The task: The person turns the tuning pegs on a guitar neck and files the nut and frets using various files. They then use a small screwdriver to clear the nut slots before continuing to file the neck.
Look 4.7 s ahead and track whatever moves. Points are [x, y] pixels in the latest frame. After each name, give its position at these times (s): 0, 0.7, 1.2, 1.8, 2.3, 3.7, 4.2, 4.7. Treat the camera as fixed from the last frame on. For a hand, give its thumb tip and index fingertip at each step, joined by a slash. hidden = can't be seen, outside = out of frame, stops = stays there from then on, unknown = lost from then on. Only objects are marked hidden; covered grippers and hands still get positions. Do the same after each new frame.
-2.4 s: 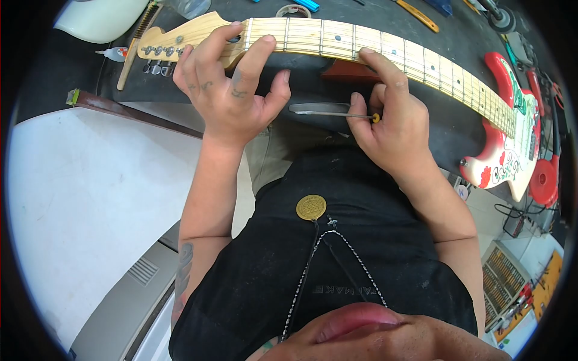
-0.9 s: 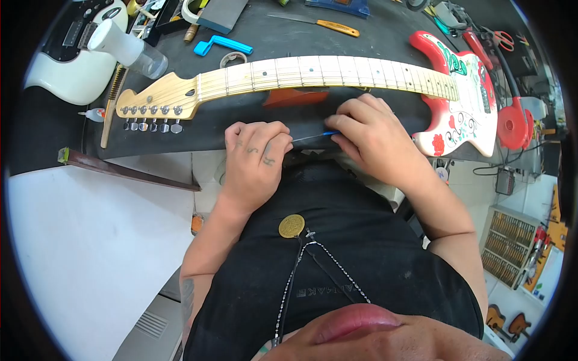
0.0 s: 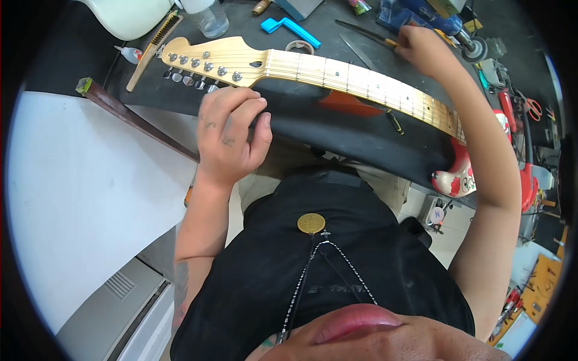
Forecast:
flat file with yellow-orange handle: [375, 37] [348, 135] [345, 137] [312, 43] [226, 33] [306, 71] [315, 76] [316, 75]
left hand: [264, 114]/[264, 102] [270, 92]/[269, 71] [283, 98]/[282, 65] [255, 77]/[252, 61] [264, 82]/[257, 66] [263, 79]/[235, 67] stops
right hand: [400, 49]/[403, 42] [381, 121]/[359, 87] [381, 120]/[356, 87] [322, 71]/[336, 71] [287, 64]/[293, 51] [367, 89]/[322, 62] [374, 97]/[320, 66] [376, 94]/[320, 68]

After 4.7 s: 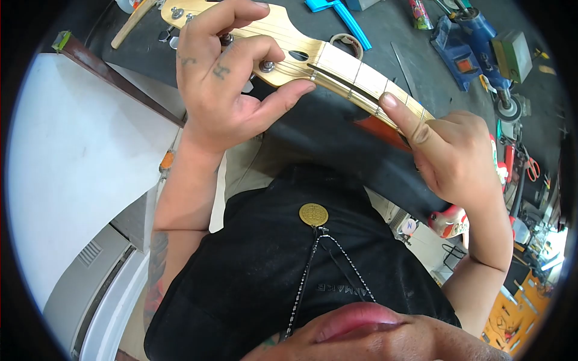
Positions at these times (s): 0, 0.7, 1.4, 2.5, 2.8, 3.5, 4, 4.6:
flat file with yellow-orange handle: [367, 96] [361, 92] [339, 81] [354, 89] [345, 84] [333, 81] stops
left hand: [301, 83]/[274, 54] [295, 81]/[259, 51] [297, 84]/[258, 54] [293, 83]/[253, 53] [292, 82]/[249, 49] stops
right hand: [420, 140]/[380, 96] [418, 140]/[378, 90] [409, 133]/[365, 84] [417, 134]/[373, 88] [414, 137]/[371, 88] [402, 134]/[360, 90] [407, 135]/[363, 89] [409, 136]/[362, 85]

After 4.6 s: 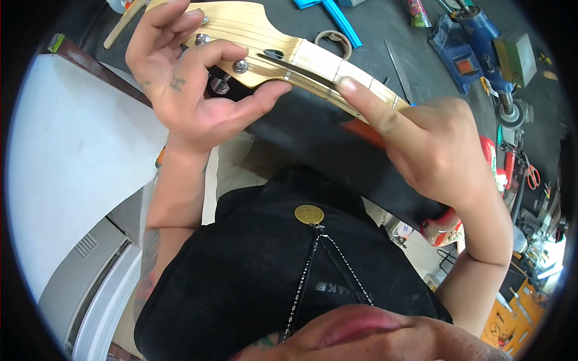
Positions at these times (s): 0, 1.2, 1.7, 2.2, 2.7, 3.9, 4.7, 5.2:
flat file with yellow-orange handle: [325, 81] [321, 78] [334, 89] [343, 97] [316, 78] [404, 152] [340, 176] [334, 175]
right hand: [401, 140]/[351, 86] [403, 131]/[354, 78] [402, 141]/[358, 96] [390, 141]/[355, 100] [386, 128]/[348, 86] [391, 188]/[388, 163] [365, 161]/[390, 121] [362, 160]/[386, 120]

